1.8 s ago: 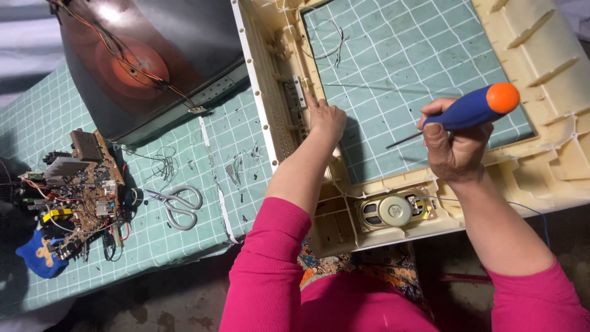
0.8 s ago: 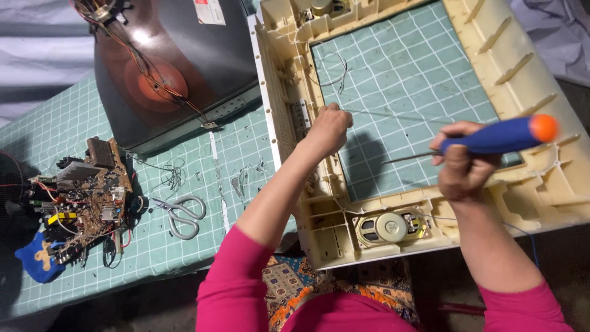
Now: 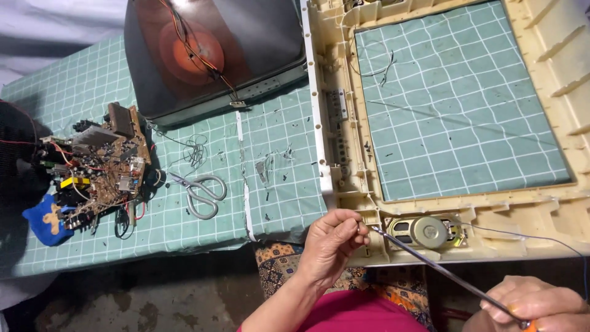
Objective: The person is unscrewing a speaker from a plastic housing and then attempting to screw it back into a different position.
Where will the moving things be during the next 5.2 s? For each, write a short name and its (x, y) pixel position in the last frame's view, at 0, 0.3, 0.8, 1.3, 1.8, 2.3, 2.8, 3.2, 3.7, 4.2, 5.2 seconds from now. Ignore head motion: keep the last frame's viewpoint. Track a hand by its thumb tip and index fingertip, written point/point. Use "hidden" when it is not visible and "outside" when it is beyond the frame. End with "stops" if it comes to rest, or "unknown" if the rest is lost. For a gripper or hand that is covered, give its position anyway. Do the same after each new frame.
blue and orange screwdriver: (516, 318) (484, 313) (473, 303) (479, 293) (471, 289) (474, 285) (487, 287) (505, 270) (515, 277) (546, 295) (470, 260)
small dark screw: (363, 225) (344, 229) (334, 227) (336, 231) (332, 234) (335, 243) (347, 245) (368, 233) (382, 235) (403, 249) hidden
left hand: (352, 223)/(357, 216) (330, 222)/(336, 216) (322, 223)/(327, 215) (330, 236)/(330, 221) (327, 238)/(332, 228) (331, 247)/(337, 240) (341, 246)/(347, 240) (362, 233)/(370, 226) (376, 238)/(383, 228) (397, 253)/(408, 243) (386, 223)/(386, 223)
right hand: (532, 327)/(538, 321) (470, 328)/(501, 312) (472, 312)/(484, 298) (518, 312)/(495, 287) (502, 301)/(480, 281) (505, 293)/(483, 278) (515, 298)/(493, 279) (536, 271)/(515, 259) (550, 279)/(525, 269) (583, 299)/(555, 290) (439, 248)/(441, 247)

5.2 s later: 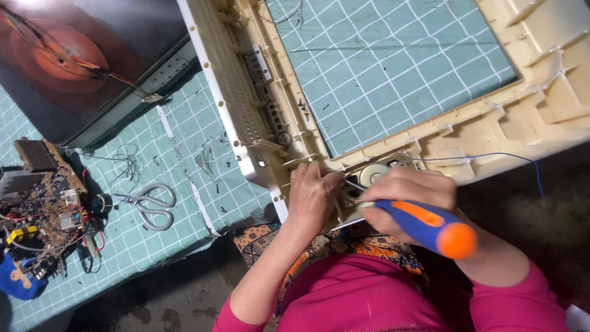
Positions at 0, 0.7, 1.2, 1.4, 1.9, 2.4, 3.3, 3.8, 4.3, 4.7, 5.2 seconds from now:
blue and orange screwdriver: (396, 208) (352, 205) (358, 211) (360, 213) (374, 205) (368, 207) (365, 198) (349, 189) (355, 191) (349, 194) (356, 202)
left hand: (340, 180)/(340, 180) (335, 187)/(330, 184) (333, 182)/(331, 181) (331, 180)/(329, 180) (328, 184)/(333, 178) (324, 184)/(332, 174) (329, 187)/(336, 169) (345, 193)/(349, 177) (351, 193)/(356, 173) (351, 198)/(349, 169) (360, 202)/(354, 179)
right hand: (364, 205)/(366, 203) (330, 202)/(328, 197) (334, 208)/(331, 204) (335, 209)/(333, 204) (350, 202)/(345, 198) (344, 203)/(341, 198) (338, 195)/(338, 194) (355, 231)/(326, 162) (351, 217)/(365, 184) (374, 227)/(340, 216) (353, 231)/(339, 186)

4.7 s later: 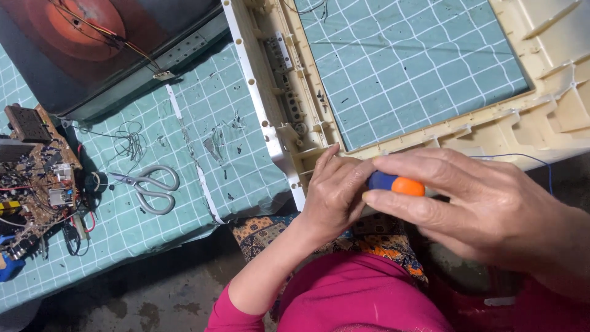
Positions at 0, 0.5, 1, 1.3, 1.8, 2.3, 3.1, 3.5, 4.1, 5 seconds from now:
blue and orange screwdriver: (380, 182) (387, 190) (386, 190) (388, 188) (390, 187) (397, 178) (403, 182) (387, 179) (391, 193) (396, 192)
left hand: (374, 190)/(378, 158) (386, 192)/(383, 168) (382, 195)/(383, 170) (392, 206)/(391, 168) (392, 203)/(388, 162) (388, 193)/(391, 160) (396, 206)/(388, 161) (385, 194)/(387, 166) (388, 208)/(385, 182) (393, 205)/(390, 174)
right hand: (409, 213)/(381, 199) (386, 217)/(380, 169) (392, 210)/(382, 170) (382, 200)/(404, 173) (384, 198)/(420, 177) (397, 195)/(416, 162) (390, 202)/(430, 168) (375, 209)/(387, 179) (383, 230)/(411, 185) (416, 244)/(409, 197)

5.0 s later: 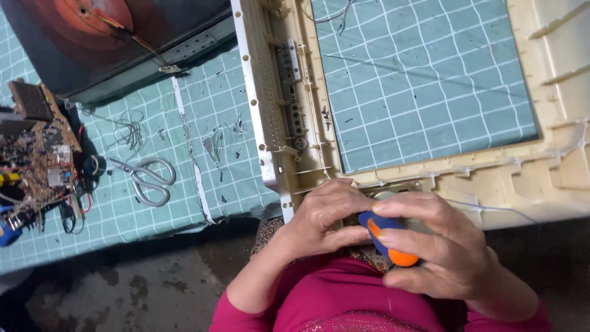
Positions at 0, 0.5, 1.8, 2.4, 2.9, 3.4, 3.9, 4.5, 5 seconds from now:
blue and orange screwdriver: (376, 227) (358, 238) (375, 225) (371, 226) (363, 229) (355, 227) (374, 241) (370, 240) (368, 235)
left hand: (373, 235)/(374, 206) (359, 246)/(356, 216) (366, 236)/(366, 216) (364, 233)/(367, 211) (360, 233)/(370, 209) (358, 235)/(365, 213) (371, 233)/(365, 212) (358, 226)/(356, 207) (342, 207)/(342, 197)
right hand: (384, 283)/(385, 239) (344, 265)/(387, 249) (356, 271)/(399, 241) (366, 267)/(384, 225) (355, 254)/(369, 229) (351, 247)/(359, 217) (356, 269)/(371, 263) (334, 235)/(360, 252) (333, 254)/(354, 249)

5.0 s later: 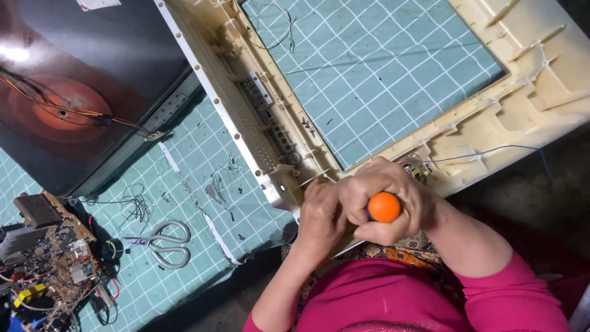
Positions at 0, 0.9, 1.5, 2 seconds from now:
blue and orange screwdriver: (375, 206) (456, 202) (514, 216) (513, 217)
left hand: (348, 201)/(345, 192) (343, 194)/(340, 181) (306, 123)/(304, 125) (300, 123)/(300, 127)
right hand: (351, 234)/(368, 224) (535, 243)/(537, 226) outside outside

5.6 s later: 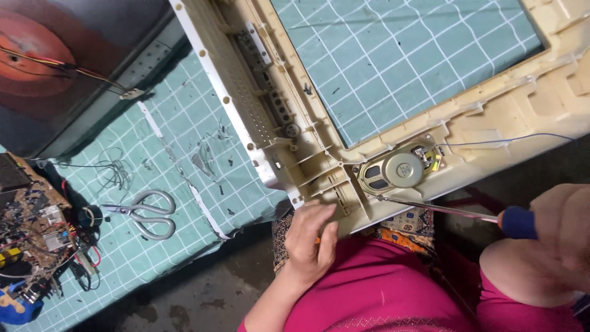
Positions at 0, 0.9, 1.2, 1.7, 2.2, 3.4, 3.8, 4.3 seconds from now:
blue and orange screwdriver: (516, 222) (452, 212) (447, 211) (444, 212) (447, 217) (442, 231) (441, 232) (418, 244)
small dark screw: (378, 197) (372, 188) (371, 188) (369, 189) hidden hidden hidden hidden
left hand: (337, 220)/(333, 207) (348, 219)/(348, 207) (348, 218)/(349, 208) (352, 214)/(351, 207) (366, 204)/(368, 192) (362, 197)/(367, 194) (366, 206)/(380, 195) (428, 265)/(422, 219)
right hand: (570, 258)/outside (524, 268)/(529, 259) (521, 268)/(521, 255) (517, 273)/(514, 258) (512, 273)/(513, 263) (469, 294)/(472, 272) (478, 304)/(469, 265) (434, 301)/(438, 260)

